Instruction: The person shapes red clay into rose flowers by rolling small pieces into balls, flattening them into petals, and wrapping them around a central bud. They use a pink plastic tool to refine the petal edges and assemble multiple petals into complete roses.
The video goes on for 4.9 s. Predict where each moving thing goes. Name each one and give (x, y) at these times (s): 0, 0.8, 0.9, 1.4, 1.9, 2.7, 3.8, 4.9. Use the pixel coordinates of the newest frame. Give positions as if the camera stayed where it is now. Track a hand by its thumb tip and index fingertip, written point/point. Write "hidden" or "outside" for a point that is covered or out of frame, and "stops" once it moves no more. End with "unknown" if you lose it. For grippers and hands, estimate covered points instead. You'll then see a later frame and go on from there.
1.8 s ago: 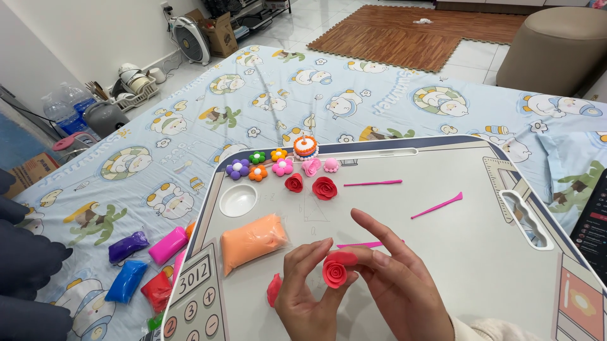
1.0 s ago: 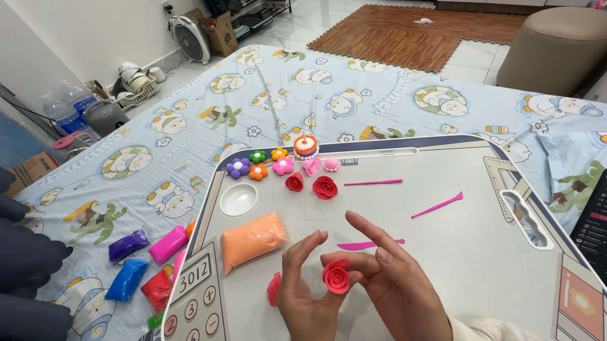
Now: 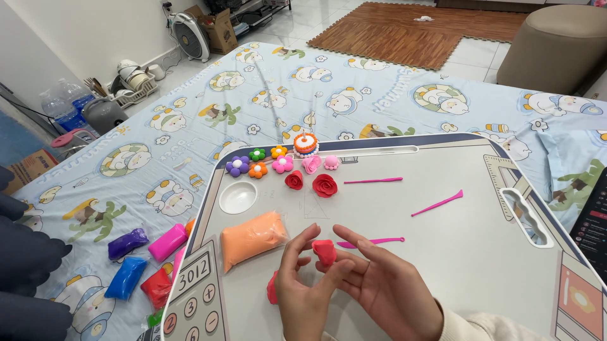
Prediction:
red clay rose: (324, 252) (323, 248) (321, 249) (324, 263) (317, 292) (289, 284) (301, 292) (303, 289)
pink plastic clay knife: (373, 242) (373, 242) (373, 242) (373, 242) (358, 256) (372, 263) (320, 315) (324, 308)
left hand: (346, 260)/(316, 228) (325, 256)/(319, 251) (323, 256)/(317, 252) (330, 264)/(317, 257) (330, 282)/(311, 274) (305, 277)/(284, 274) (308, 279)/(294, 277) (312, 280)/(295, 278)
right hand: (360, 240)/(331, 226) (369, 243)/(343, 214) (370, 245)/(343, 216) (365, 250)/(348, 220) (373, 255)/(376, 256) (386, 264)/(377, 251) (361, 301)/(342, 313) (355, 300)/(348, 308)

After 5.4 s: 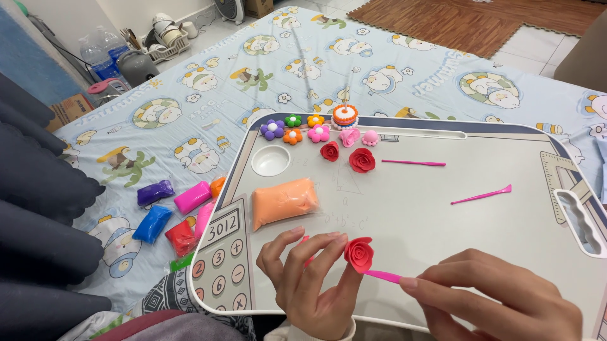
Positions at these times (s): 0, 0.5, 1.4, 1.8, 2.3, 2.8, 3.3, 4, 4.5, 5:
red clay rose: (358, 254) (367, 251) (366, 230) (349, 235) stops
pink plastic clay knife: (390, 278) (415, 247) (404, 211) (418, 222) stops
large red clay lump: (306, 250) hidden hidden hidden (305, 245) (360, 270) (362, 283) (332, 294) (296, 253) (289, 244)
small red clay piece: hidden hidden hidden hidden hidden hidden hidden (388, 298) (392, 257) hidden
left hand: (357, 244)/(344, 242) (370, 249)/(357, 242) (367, 235)/(359, 229) (350, 239)/(340, 238) (315, 249)/(310, 233) (364, 283)/(361, 258) (368, 286)/(369, 268) (345, 295)/(340, 286) (321, 262)/(308, 236) (315, 235)/(357, 210)
right hand: (416, 274)/(403, 283) (434, 257)/(431, 246) (415, 220)/(411, 212) (426, 212)/(424, 198) (436, 208)/(432, 193) (369, 297)/(362, 246) (375, 299)/(370, 272) (390, 302)/(381, 296) (403, 262)/(390, 250) (347, 300)/(330, 275)

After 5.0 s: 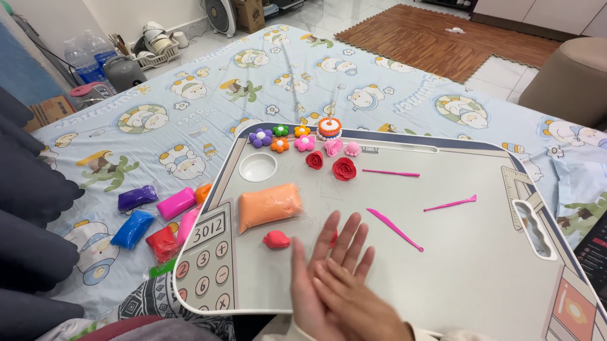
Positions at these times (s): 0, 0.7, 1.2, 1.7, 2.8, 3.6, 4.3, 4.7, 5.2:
left hand: (300, 238)/(340, 216) (302, 244)/(335, 221) (277, 264)/(313, 214) (274, 257)/(324, 213) (298, 265)/(315, 220) (299, 262)/(336, 217) (298, 253)/(356, 223) (289, 245)/(322, 211) (294, 238)/(341, 219)
right hand: (329, 304)/(313, 280) (287, 320)/(286, 234) (298, 315)/(276, 256) outside/(232, 296) outside/(271, 244) outside/(233, 285) outside/(245, 253) outside/(256, 250) (309, 298)/(289, 215)

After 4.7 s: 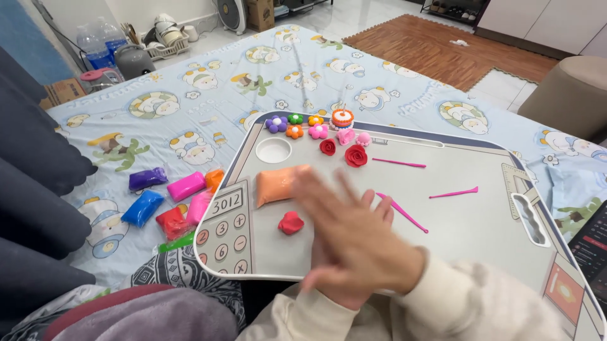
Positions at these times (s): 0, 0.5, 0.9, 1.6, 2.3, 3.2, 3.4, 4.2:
small red clay piece: hidden hidden (334, 246) (325, 247) (338, 250) (393, 227) (394, 225) (386, 227)
left hand: (313, 204)/(343, 177) (315, 202)/(359, 187) (294, 204)/(337, 183) (288, 205)/(329, 182) (296, 202)/(341, 183) (359, 218)/(372, 211) (385, 241)/(376, 216) (382, 236)/(376, 217)
right hand: (306, 298)/(289, 199) (341, 233)/(320, 171) (344, 253)/(334, 246) (340, 258)/(323, 249) (341, 256)/(336, 241) (393, 224)/(386, 223) (392, 221)/(387, 222) (390, 226)/(385, 225)

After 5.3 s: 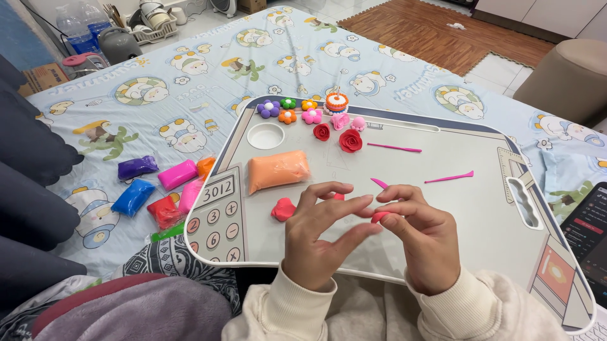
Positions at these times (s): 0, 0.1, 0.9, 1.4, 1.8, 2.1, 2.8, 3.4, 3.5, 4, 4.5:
small red clay piece: (380, 217) (381, 215) (367, 205) (381, 214) (380, 213) (371, 210) (383, 208) (370, 206) (372, 212) (372, 213) (361, 199)
left hand: (377, 224)/(367, 200) (384, 232)/(369, 198) (362, 212)/(348, 184) (379, 235)/(360, 183) (384, 226)/(364, 184) (368, 218)/(349, 175) (372, 233)/(348, 169) (369, 211)/(346, 170) (369, 215)/(347, 169) (380, 230)/(351, 169) (365, 203)/(348, 178)
right hand: (383, 214)/(379, 213) (383, 211)/(380, 213) (385, 218)/(376, 191) (381, 211)/(375, 214) (385, 208)/(378, 212) (381, 226)/(375, 179) (388, 202)/(382, 210) (395, 206)/(382, 171) (389, 210)/(375, 184) (376, 206)/(373, 212) (389, 197)/(369, 192)

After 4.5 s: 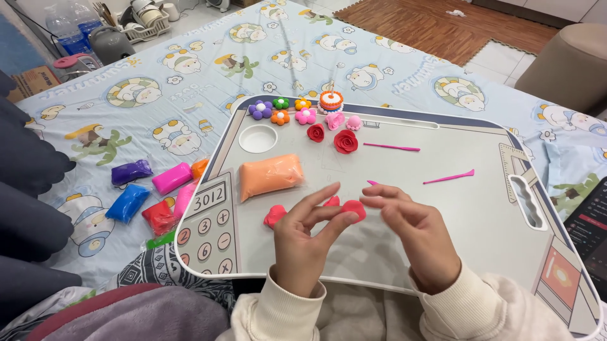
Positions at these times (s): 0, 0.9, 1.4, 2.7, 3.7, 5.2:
small red clay piece: (353, 210) (356, 208) (350, 214) (353, 220) (358, 219) (351, 226)
left hand: (357, 215)/(339, 187) (354, 216)/(346, 203) (355, 216)/(356, 210) (349, 217)/(349, 213) (351, 215)/(353, 201) (337, 209)/(330, 180)
right hand: (383, 206)/(362, 200) (368, 216)/(364, 213) (361, 228)/(359, 217) (358, 233)/(354, 224) (356, 232)/(354, 227) (355, 237)/(355, 235)

